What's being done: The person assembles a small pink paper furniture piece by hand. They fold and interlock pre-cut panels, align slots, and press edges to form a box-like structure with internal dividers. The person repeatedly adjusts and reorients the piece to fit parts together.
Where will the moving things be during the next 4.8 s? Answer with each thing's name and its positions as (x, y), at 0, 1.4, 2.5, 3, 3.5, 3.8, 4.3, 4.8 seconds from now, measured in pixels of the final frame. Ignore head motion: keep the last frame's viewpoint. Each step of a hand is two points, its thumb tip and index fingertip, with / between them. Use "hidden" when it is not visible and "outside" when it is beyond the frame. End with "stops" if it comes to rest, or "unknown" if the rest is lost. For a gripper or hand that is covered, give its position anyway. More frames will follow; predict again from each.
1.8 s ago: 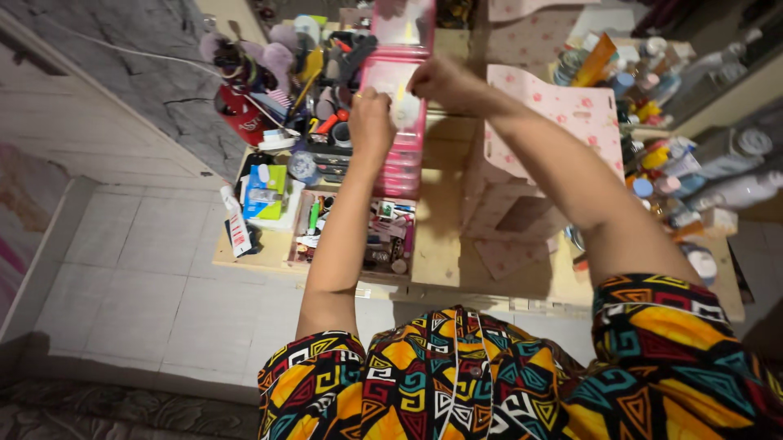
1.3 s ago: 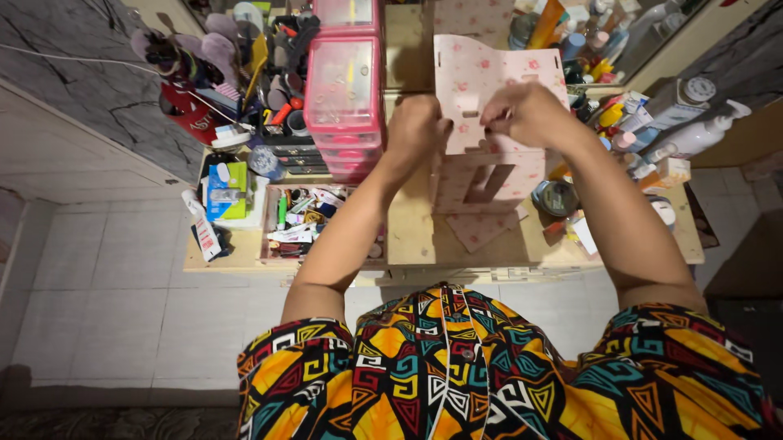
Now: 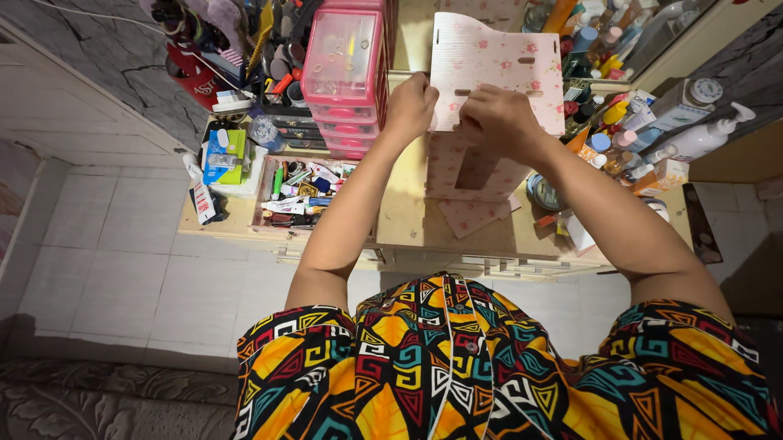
pink floral organizer with dividers: (483, 153) (488, 151) (491, 154) (497, 147) (503, 141) (507, 145) (507, 144) (496, 148)
pink floral side panel with curved edge: (497, 76) (505, 73) (510, 79) (514, 76) (521, 70) (525, 71) (525, 72) (510, 78)
left hand: (432, 86)/(426, 91) (340, 48)/(336, 42) (380, 64)/(382, 59) (354, 50)/(352, 44) (523, 109)/(533, 107) (527, 109)/(537, 111) (530, 109)/(535, 108) (473, 62)/(473, 62)
right hand: (467, 124)/(473, 120) (472, 116)/(476, 116) (517, 112)/(513, 106) (554, 133)/(550, 122) (562, 126)/(558, 121) (565, 131)/(566, 125) (585, 119)/(586, 114) (539, 84)/(543, 80)

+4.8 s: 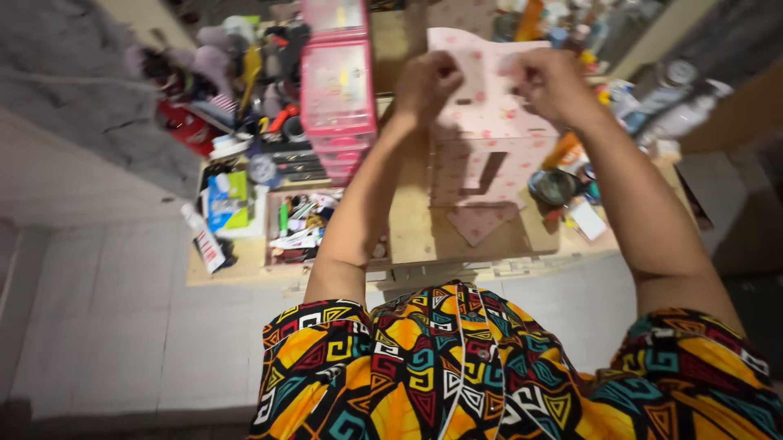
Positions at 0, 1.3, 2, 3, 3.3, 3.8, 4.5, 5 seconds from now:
pink floral organizer with dividers: (487, 153) (496, 151) (497, 156) (503, 145) (511, 144) (501, 150) stops
pink floral side panel with curved edge: (492, 86) (506, 85) (503, 91) (512, 79) (521, 83) (528, 90) stops
left hand: (455, 75)/(454, 75) (513, 100)/(511, 84) (329, 88)/(332, 85) (452, 116)/(451, 104) (454, 135)/(454, 127) (469, 144)/(469, 138) (462, 139)/(462, 134) (458, 151)/(459, 149)
right hand: (520, 88)/(523, 84) (554, 58)/(558, 61) (533, 60)/(532, 52) (575, 85)/(576, 70) (585, 86)/(583, 71) (515, 106)/(512, 92) stops

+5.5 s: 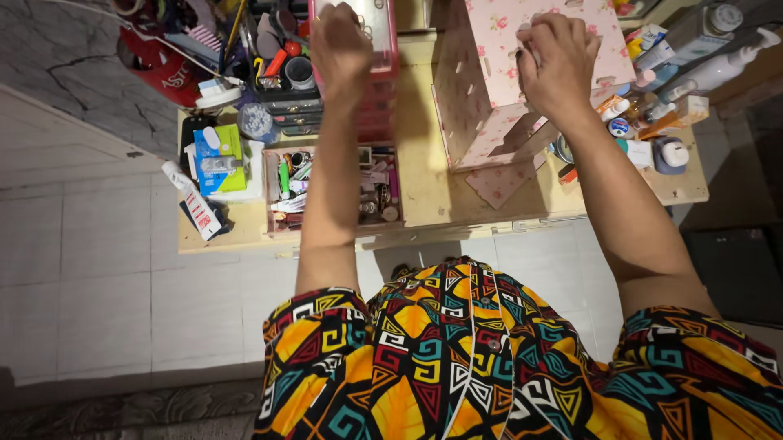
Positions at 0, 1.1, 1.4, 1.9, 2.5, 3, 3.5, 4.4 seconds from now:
pink floral organizer with dividers: (502, 108) (503, 106) (505, 106) (498, 103) (514, 96) (492, 98) (487, 89) (481, 84)
pink floral side panel with curved edge: (544, 43) (547, 41) (548, 40) (538, 36) (533, 33) (538, 12) outside outside
left hand: (351, 22)/(352, 19) (450, 133)/(449, 129) (450, 133)/(450, 132) (407, 83)/(404, 82) (404, 13)/(399, 5) (448, 37)/(437, 39) (436, 27)/(433, 34) outside
right hand: (526, 57)/(524, 43) (528, 53)/(524, 37) (529, 54)/(525, 38) (525, 51)/(520, 36) (604, 25)/(601, 12) (575, 45)/(581, 19) (567, 23)/outside outside

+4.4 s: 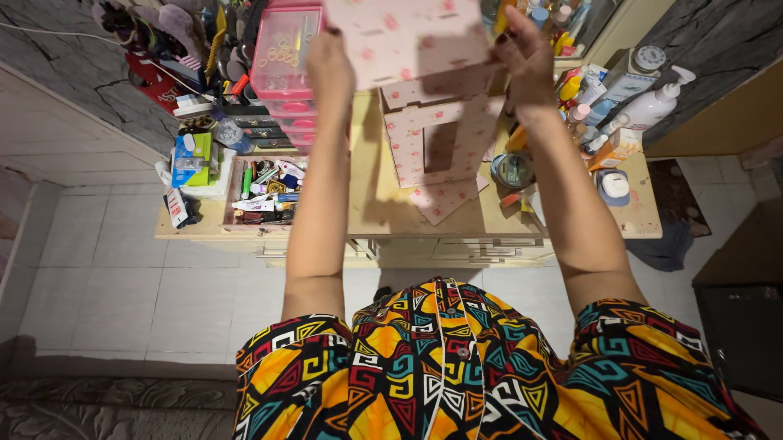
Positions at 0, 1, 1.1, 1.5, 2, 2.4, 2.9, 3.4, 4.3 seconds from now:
pink floral organizer with dividers: (440, 132) (440, 132) (440, 132) (439, 128) (437, 129) (424, 114) (425, 124) (427, 115) (424, 129)
pink floral side panel with curved edge: (410, 27) (320, 68) (323, 70) (412, 105) stops
left hand: (336, 34)/(338, 42) (341, 103)/(342, 101) (343, 103)/(344, 102) (372, 64)/(354, 58) (383, 72)/(374, 67) (372, 83)/(371, 82) (349, 107)/(361, 98) (336, 119)/(336, 111) (348, 136)/(359, 135)
right hand: (500, 43)/(505, 16) (499, 88)/(493, 68) (497, 96)/(492, 75) (479, 108)/(479, 102) (478, 112)/(480, 107) (481, 127)/(475, 118) (502, 120)/(496, 114) (525, 99)/(519, 92) (510, 100)/(509, 94)

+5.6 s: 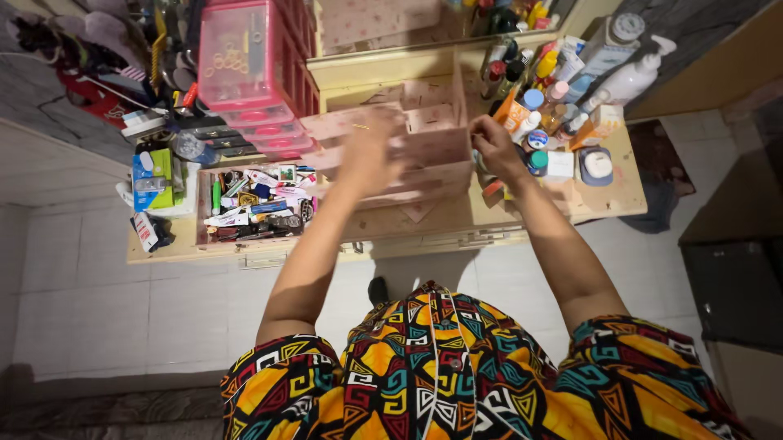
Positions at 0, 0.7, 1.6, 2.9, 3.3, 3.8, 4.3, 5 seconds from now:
left hand: (404, 161)/(392, 122) (436, 167)/(438, 157) (429, 152)/(420, 141) (425, 147)/(419, 130) (430, 145)/(417, 136) (446, 149)/(448, 137) (458, 144)/(454, 138) (451, 140)/(451, 135)
right hand: (473, 136)/(469, 132) (456, 124)/(458, 117) (461, 128)/(461, 123) (491, 117)/(493, 114) (484, 126)/(478, 126) (484, 131)/(485, 132) (488, 126)/(490, 133) (489, 118)/(490, 129)

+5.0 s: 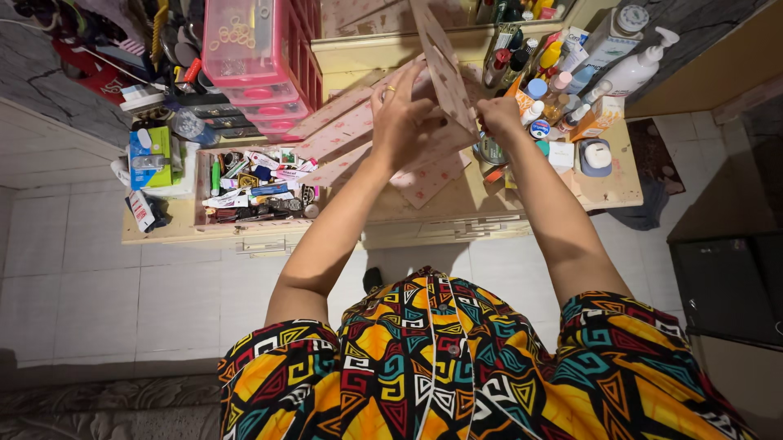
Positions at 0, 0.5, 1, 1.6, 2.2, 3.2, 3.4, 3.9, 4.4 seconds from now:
pink floral organizer with dividers: (389, 125) (386, 121) (393, 120) (402, 128) (401, 141) (412, 140) (413, 142) (413, 141) (421, 144)
left hand: (438, 122)/(438, 117) (448, 123)/(448, 114) (471, 138)/(463, 131) (296, 110)/(296, 103) (327, 129)/(326, 115) (369, 132)/(368, 131) (369, 129)/(368, 129) (370, 131)/(367, 131) (394, 133)/(395, 132)
right hand: (479, 104)/(479, 115) (503, 73)/(501, 79) outside (286, 2)/(285, 5) outside (493, 92)/(494, 89) (491, 91)/(490, 96) (493, 91)/(497, 101) (507, 97)/(499, 113)

